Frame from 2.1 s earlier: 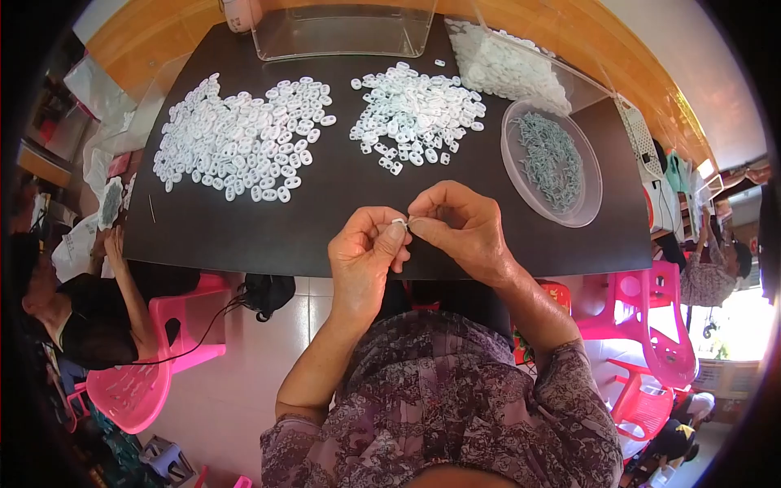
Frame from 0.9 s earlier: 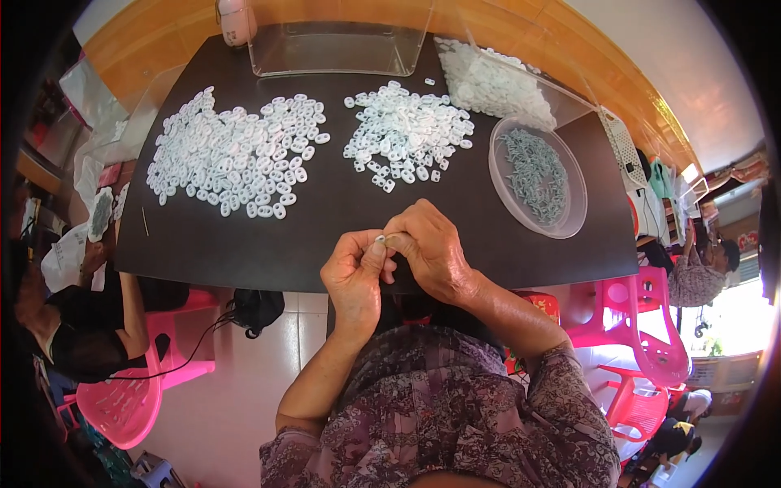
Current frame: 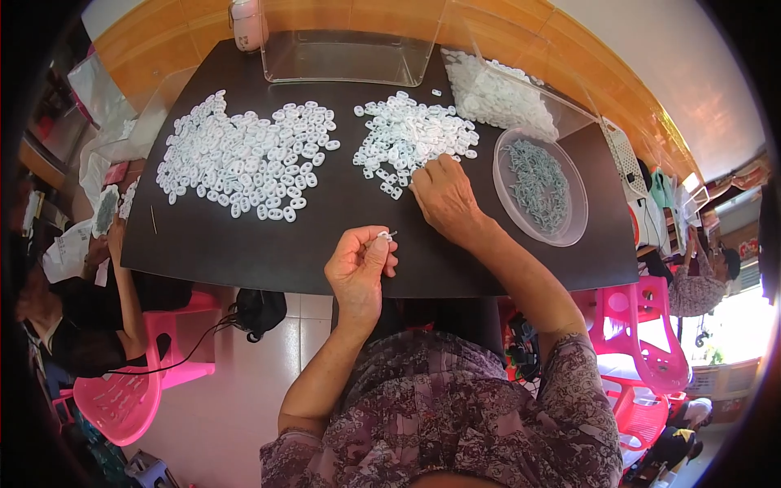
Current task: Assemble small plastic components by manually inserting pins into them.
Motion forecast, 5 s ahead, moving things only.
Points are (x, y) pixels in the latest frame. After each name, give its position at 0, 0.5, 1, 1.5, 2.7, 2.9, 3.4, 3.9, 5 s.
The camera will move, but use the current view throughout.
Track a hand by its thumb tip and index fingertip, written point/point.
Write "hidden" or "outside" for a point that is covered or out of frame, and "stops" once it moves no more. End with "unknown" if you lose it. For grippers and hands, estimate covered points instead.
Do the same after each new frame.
small white plastic insert: (384, 235) (383, 233) (390, 238) (389, 244) (388, 244) (388, 244) (386, 246) (388, 247) (395, 249)
white oval plastic shell: hidden (413, 209) (406, 226) (400, 232) (397, 232) (398, 234) (396, 234) stops
left hand: (382, 236)/(385, 232) (383, 233)/(385, 221) (391, 239)/(393, 228) (391, 244)/(393, 236) (394, 247)/(390, 227) (392, 248)/(388, 227) (389, 249)/(387, 229) (389, 249)/(384, 227) (384, 243)/(386, 226)
right hand: (416, 188)/(423, 186) (420, 210)/(415, 201) (415, 225)/(404, 214) (408, 229)/(398, 221) (405, 229)/(399, 225) (406, 228)/(398, 227) (404, 232)/(397, 229) (401, 236)/(394, 233) (401, 254)/(396, 229)

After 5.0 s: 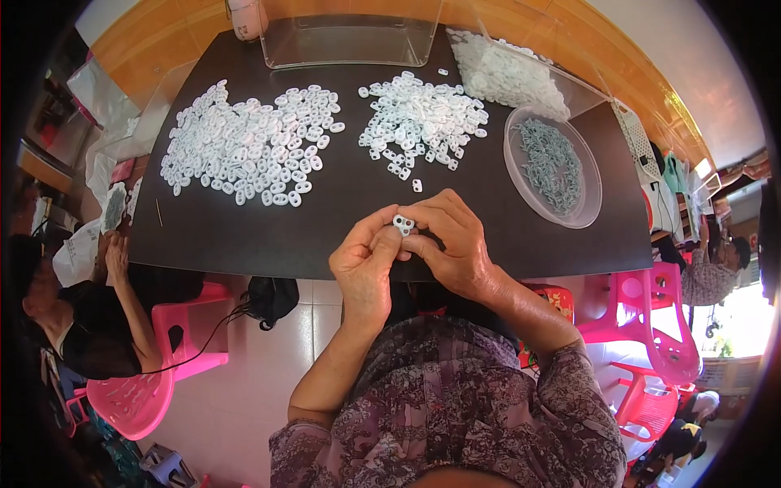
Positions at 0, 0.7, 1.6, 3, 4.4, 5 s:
white oval plastic shell: (403, 222) (403, 224) (393, 237) (519, 106) hidden hidden
small white plastic insert: (417, 185) (417, 185) (417, 185) (419, 183) (415, 220) (411, 218)
left hand: (392, 226)/(394, 207) (396, 235)/(395, 215) (378, 242)/(384, 227) (411, 201)/(416, 189) (413, 221)/(411, 212) (409, 216)/(412, 215)
right hand: (410, 236)/(405, 211) (409, 244)/(408, 221) (393, 251)/(399, 226) (527, 109)/(530, 103) (522, 177)/(526, 178) (456, 207)/(452, 201)

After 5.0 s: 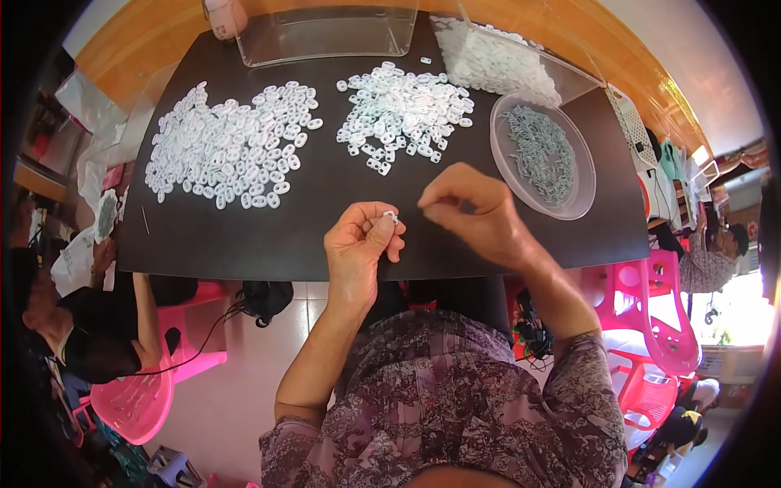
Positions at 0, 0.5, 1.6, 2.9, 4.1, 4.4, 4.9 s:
left hand: (389, 213)/(393, 212) (386, 220)/(390, 217) (385, 221)/(388, 221) (381, 222)/(384, 217) (374, 225)/(379, 218) stops
right hand: (437, 203)/(433, 197) (403, 225)/(401, 215) (399, 223)/(398, 210) (400, 217)/(398, 217) (434, 161)/(434, 154) (431, 153)/(436, 151) (418, 180)/(421, 170)

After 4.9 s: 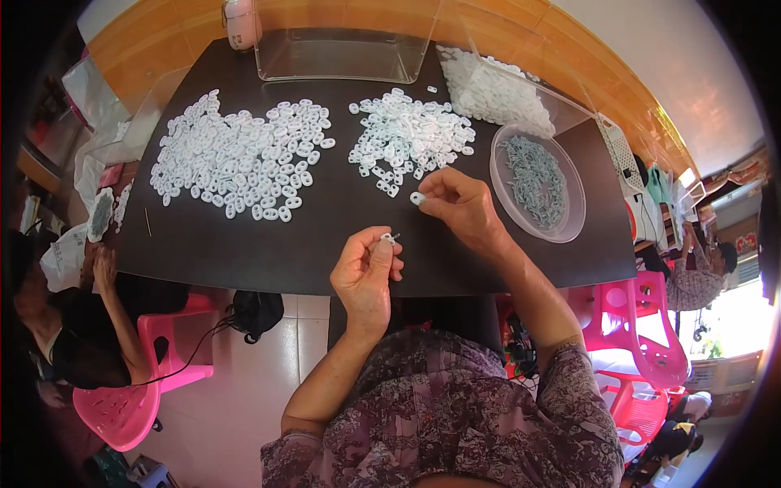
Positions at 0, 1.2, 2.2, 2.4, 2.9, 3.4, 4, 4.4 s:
white oval plastic shell: (417, 198) (404, 230) (394, 227) (391, 228) (384, 234) stops
right hand: (424, 202)/(428, 193) (412, 228)/(402, 225) (403, 224)/(398, 218) (401, 225)/(398, 219) (397, 234)/(393, 230) (395, 244)/(393, 230) (393, 255)/(391, 232) (393, 256)/(389, 234)

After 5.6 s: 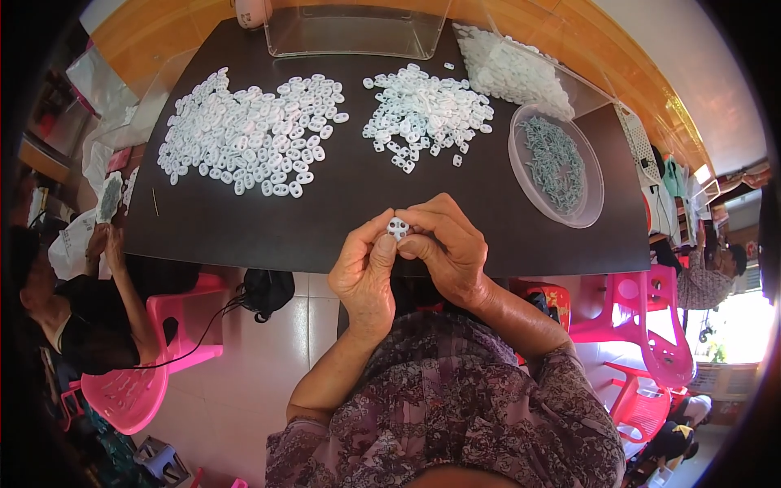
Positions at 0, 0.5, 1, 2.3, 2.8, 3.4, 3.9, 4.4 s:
small white plastic insert: (458, 160) (458, 160) (458, 160) (458, 160) (457, 162) (432, 214) (437, 225) (435, 227)
left hand: (389, 238)/(388, 215) (383, 241)/(385, 223) (389, 246)/(390, 226) (406, 224)/(403, 208) (406, 221)/(405, 209) (421, 205)/(426, 202) (432, 217)/(431, 215) (427, 221)/(424, 220)
right hand: (406, 237)/(402, 215) (399, 240)/(401, 218) (403, 239)/(406, 223) (572, 52)/(573, 41) (463, 165)/(459, 158) (440, 213)/(440, 209) (526, 173)/(526, 171) (527, 173)/(530, 174)

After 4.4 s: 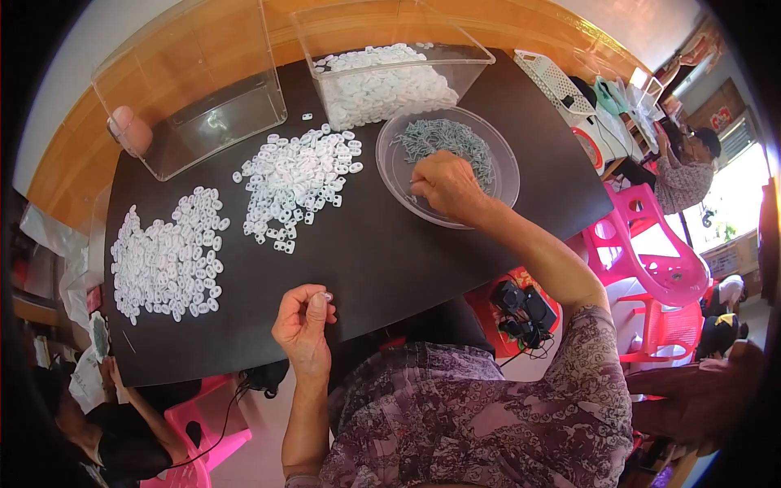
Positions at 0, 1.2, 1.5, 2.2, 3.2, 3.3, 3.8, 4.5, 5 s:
small white plastic insert: (327, 296) (322, 297) (316, 289) (300, 305) (296, 310) (295, 310) (296, 310) (296, 310) (288, 303)
left hand: (317, 294)/(319, 291) (314, 294)/(316, 289) (310, 287)/(313, 281) (304, 306)/(302, 294) (303, 312)/(293, 297) (300, 312)/(286, 293) (302, 310)/(285, 290) (301, 308)/(287, 290) (293, 304)/(291, 288)
right hand: (419, 188)/(423, 187) (396, 177)/(400, 173) (370, 230)/(365, 218) (315, 296)/(308, 276) (313, 299)/(308, 296) (314, 298)/(309, 296) (313, 301)/(313, 301) (310, 301)/(313, 303) (306, 209)/(296, 202)

